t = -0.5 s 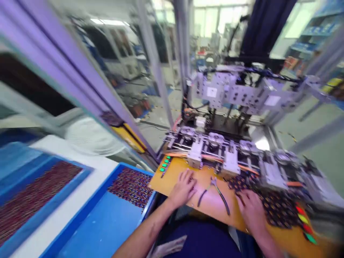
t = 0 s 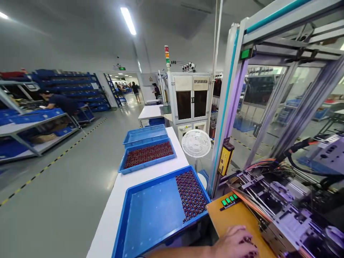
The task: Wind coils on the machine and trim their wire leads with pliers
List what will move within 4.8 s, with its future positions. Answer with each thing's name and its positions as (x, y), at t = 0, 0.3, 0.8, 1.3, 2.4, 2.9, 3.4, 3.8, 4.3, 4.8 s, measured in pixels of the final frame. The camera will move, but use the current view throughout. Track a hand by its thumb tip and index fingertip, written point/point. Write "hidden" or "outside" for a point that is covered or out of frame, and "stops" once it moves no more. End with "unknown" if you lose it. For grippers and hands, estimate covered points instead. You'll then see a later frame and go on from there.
unwound black and silver stator core: hidden hidden (272, 237) (276, 223) hidden hidden hidden (280, 188) stops

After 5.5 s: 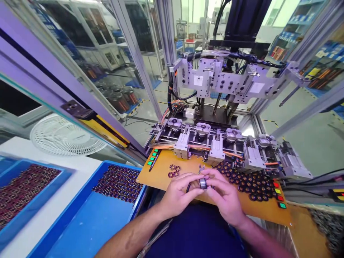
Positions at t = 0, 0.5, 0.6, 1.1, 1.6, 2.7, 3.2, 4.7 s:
unwound black and silver stator core: (203, 183) (207, 127) (203, 124) stops
unwound black and silver stator core: hidden hidden hidden hidden hidden (219, 169) (203, 181) (233, 131)
left hand: (204, 189)/(206, 179) (174, 172)/(171, 163) (174, 171)/(170, 162) (175, 171)/(171, 162) (174, 171)/(171, 162) (178, 173)/(177, 165) (205, 185)/(207, 176) (174, 168)/(171, 163)
right hand: (205, 189)/(200, 187) (208, 131)/(206, 133) (205, 126)/(204, 128) (202, 127)/(204, 128) (204, 126)/(202, 129) (219, 173)/(214, 173) (206, 186)/(202, 185) (235, 132)/(232, 134)

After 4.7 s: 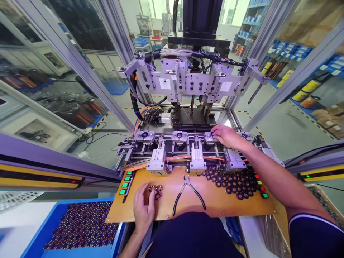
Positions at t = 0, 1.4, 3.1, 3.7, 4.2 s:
unwound black and silver stator core: hidden (220, 183) (244, 132) (241, 136) (243, 136)
left hand: (153, 191)/(149, 185) (162, 205)/(162, 209) (146, 204)/(141, 193) unknown
right hand: (214, 135)/(211, 137) (222, 187)/(218, 188) (247, 134)/(243, 135) (252, 140)/(241, 137) (256, 144)/(245, 138)

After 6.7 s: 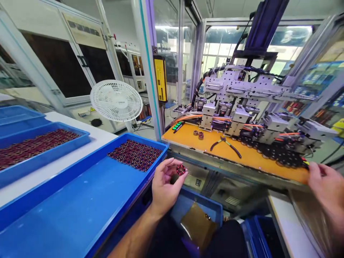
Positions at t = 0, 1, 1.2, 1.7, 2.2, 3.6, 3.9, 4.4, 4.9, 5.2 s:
stator coil wound with red wire: (179, 171) outside outside outside outside outside outside outside outside outside
left hand: (186, 173)/(174, 160) outside outside outside outside outside outside outside outside outside
right hand: (307, 160)/(305, 161) outside outside outside outside outside outside outside outside outside

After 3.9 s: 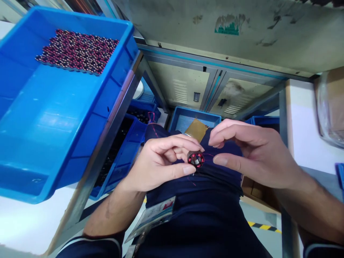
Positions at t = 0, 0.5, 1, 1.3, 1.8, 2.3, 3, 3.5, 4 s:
stator coil wound with red wire: (196, 160) (198, 164) (205, 173) (201, 165) (205, 174) (203, 171) (202, 176) (201, 175) (207, 172)
left hand: (196, 171)/(202, 152) (199, 175)/(202, 155) (204, 183)/(209, 161) (201, 181)/(203, 156) (205, 190)/(211, 167) (205, 195)/(209, 157) (193, 193)/(210, 167) (194, 195)/(211, 167) (210, 196)/(217, 160)
right hand: (211, 159)/(212, 149) (224, 144)/(220, 148) (192, 165)/(196, 168) (210, 147)/(216, 157) (214, 164)/(218, 177) (217, 168)/(221, 185) (230, 188)/(217, 181) (221, 184)/(215, 181) (229, 168)/(218, 175)

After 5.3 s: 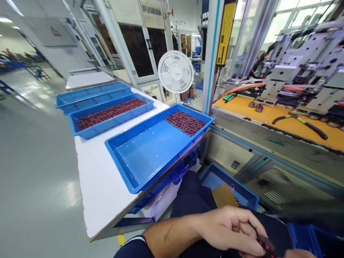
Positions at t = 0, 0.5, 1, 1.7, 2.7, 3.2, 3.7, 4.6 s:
stator coil wound with red wire: (266, 248) (285, 254) outside outside outside (282, 232) (289, 234) (283, 223)
left hand: outside/(265, 244) outside/(247, 224) (228, 257)/(219, 253) outside (295, 241)/outside (287, 232)/(287, 226) (268, 207)/(265, 182) (290, 236)/(289, 219)

